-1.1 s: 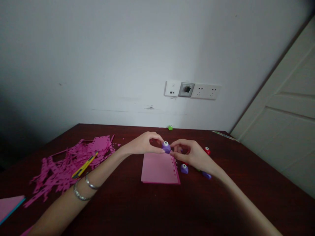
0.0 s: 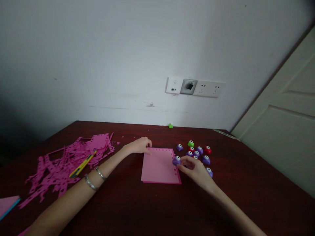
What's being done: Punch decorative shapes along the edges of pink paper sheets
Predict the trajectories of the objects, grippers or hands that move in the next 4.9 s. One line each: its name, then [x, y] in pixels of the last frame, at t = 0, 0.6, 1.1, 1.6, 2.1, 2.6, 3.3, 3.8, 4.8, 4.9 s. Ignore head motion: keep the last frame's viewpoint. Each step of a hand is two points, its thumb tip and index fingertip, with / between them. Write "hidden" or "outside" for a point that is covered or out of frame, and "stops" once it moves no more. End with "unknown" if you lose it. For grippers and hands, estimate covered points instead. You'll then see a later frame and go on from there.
light pink paper sheet: [159, 165] [160, 164] [159, 160] [157, 153] [157, 153] [158, 154] [159, 156] [159, 161] [159, 164] [159, 164]
purple craft punch: [177, 161] [179, 164] [181, 163] [181, 164] [180, 165] [180, 166] [179, 167] [177, 174] stops
left hand: [152, 153]/[151, 150] [151, 154]/[150, 148] [151, 147]/[148, 148] [149, 142]/[145, 143] [148, 143]/[145, 144] [150, 144]/[146, 145] [150, 145]/[147, 146] [151, 150]/[147, 150] [165, 178]/[163, 165] [165, 178]/[163, 165]
right hand: [177, 164]/[178, 164] [181, 168]/[181, 167] [183, 167]/[183, 165] [183, 170]/[185, 169] [181, 170]/[184, 170] [181, 171]/[184, 171] [181, 173]/[182, 172] [180, 179]/[176, 176] stops

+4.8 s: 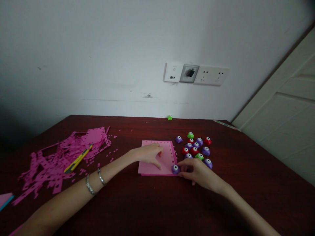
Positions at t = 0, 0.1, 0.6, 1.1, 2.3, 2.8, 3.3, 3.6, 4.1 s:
purple craft punch: [176, 169] [176, 169] [176, 169] [176, 170] [176, 172] [175, 171] [175, 174] [175, 172] [185, 167]
left hand: [163, 171]/[161, 158] [163, 171]/[161, 158] [164, 172]/[161, 158] [172, 156]/[165, 165] [182, 171]/[169, 176] [177, 156]/[166, 158] [165, 166]/[161, 158] stops
right hand: [179, 173]/[176, 170] [179, 174]/[175, 170] [179, 175]/[177, 167] [175, 163]/[183, 179] [173, 170]/[183, 179] [171, 169]/[185, 177] [178, 178]/[180, 171] [177, 178]/[177, 173] [187, 169]/[188, 168]

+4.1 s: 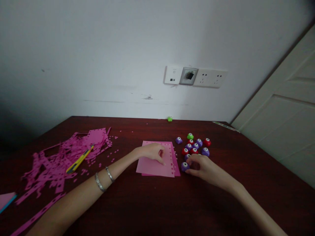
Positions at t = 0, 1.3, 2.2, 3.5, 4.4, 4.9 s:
green craft punch: [170, 119] [170, 119] hidden [170, 118] [175, 117] [168, 142]
left hand: [165, 166]/[162, 158] [154, 143]/[155, 143] [150, 134]/[151, 136] [148, 134]/[150, 136] [153, 146]/[153, 143] [153, 148]/[154, 142]
right hand: [187, 169]/[188, 168] [183, 162]/[175, 159] unknown

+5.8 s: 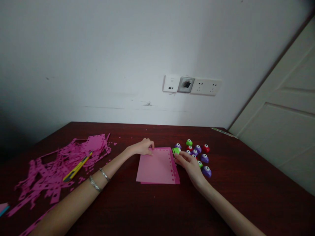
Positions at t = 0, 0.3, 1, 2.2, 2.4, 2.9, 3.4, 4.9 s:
light pink paper sheet: [156, 166] [156, 166] [157, 165] [153, 169] [153, 171] [154, 174] [156, 169] [154, 173]
left hand: [153, 155]/[153, 150] [153, 155]/[154, 148] [152, 155]/[155, 149] [141, 159]/[142, 153] [147, 152]/[148, 151] [164, 159]/[163, 154] [164, 151]/[160, 155] [166, 154]/[160, 158]
right hand: [175, 155]/[175, 157] [174, 156]/[175, 158] [174, 157]/[174, 158] [177, 154]/[176, 153] [177, 155]/[177, 154] [175, 162]/[174, 159] [177, 155]/[179, 153] [175, 159]/[175, 157]

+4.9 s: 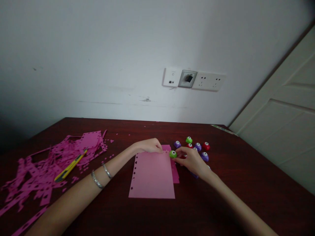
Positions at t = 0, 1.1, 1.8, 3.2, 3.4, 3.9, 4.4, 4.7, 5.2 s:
light pink paper sheet: [152, 173] [154, 182] stops
green craft punch: [173, 155] [170, 160] [170, 161] stops
left hand: [165, 153]/[158, 156] [166, 159]/[162, 160] [166, 159]/[161, 159] [169, 155]/[163, 166] [174, 156]/[167, 166] [178, 159]/[167, 167] [178, 162]/[166, 166] [172, 153]/[163, 157] [156, 158]/[151, 156]
right hand: [174, 158]/[174, 156] [172, 162]/[171, 160] [172, 164]/[171, 162] [168, 156]/[181, 171] [168, 157]/[182, 173] [169, 160]/[177, 175] [167, 160]/[178, 177] [169, 157]/[178, 171] [174, 167]/[171, 163]

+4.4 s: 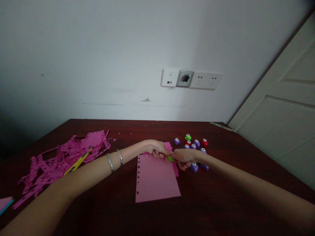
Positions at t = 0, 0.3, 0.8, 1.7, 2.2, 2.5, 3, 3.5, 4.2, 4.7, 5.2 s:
light pink paper sheet: [157, 175] [157, 175] [156, 176] [155, 176] [156, 172] [160, 162] [164, 161] [165, 162] [160, 148] [160, 141] [160, 143]
green craft punch: [170, 159] [170, 159] [170, 158] [178, 154] stops
left hand: [177, 156]/[166, 160] [171, 148]/[162, 152] [156, 154]/[152, 152] [153, 159]/[150, 157] [152, 153]/[151, 152] [152, 145]/[149, 144] [158, 141]/[161, 141] [158, 142]/[161, 139] [157, 132]/[159, 129] [169, 141]/[173, 137] [171, 141]/[172, 142]
right hand: [167, 156]/[177, 170] [168, 153]/[177, 165] [173, 161]/[170, 157] [181, 157]/[180, 156] [182, 158]/[177, 152] [183, 152]/[173, 143] [172, 150]/[169, 151] [173, 153]/[170, 153] [178, 138]/[176, 137] [171, 138]/[166, 137] [173, 141]/[167, 144]

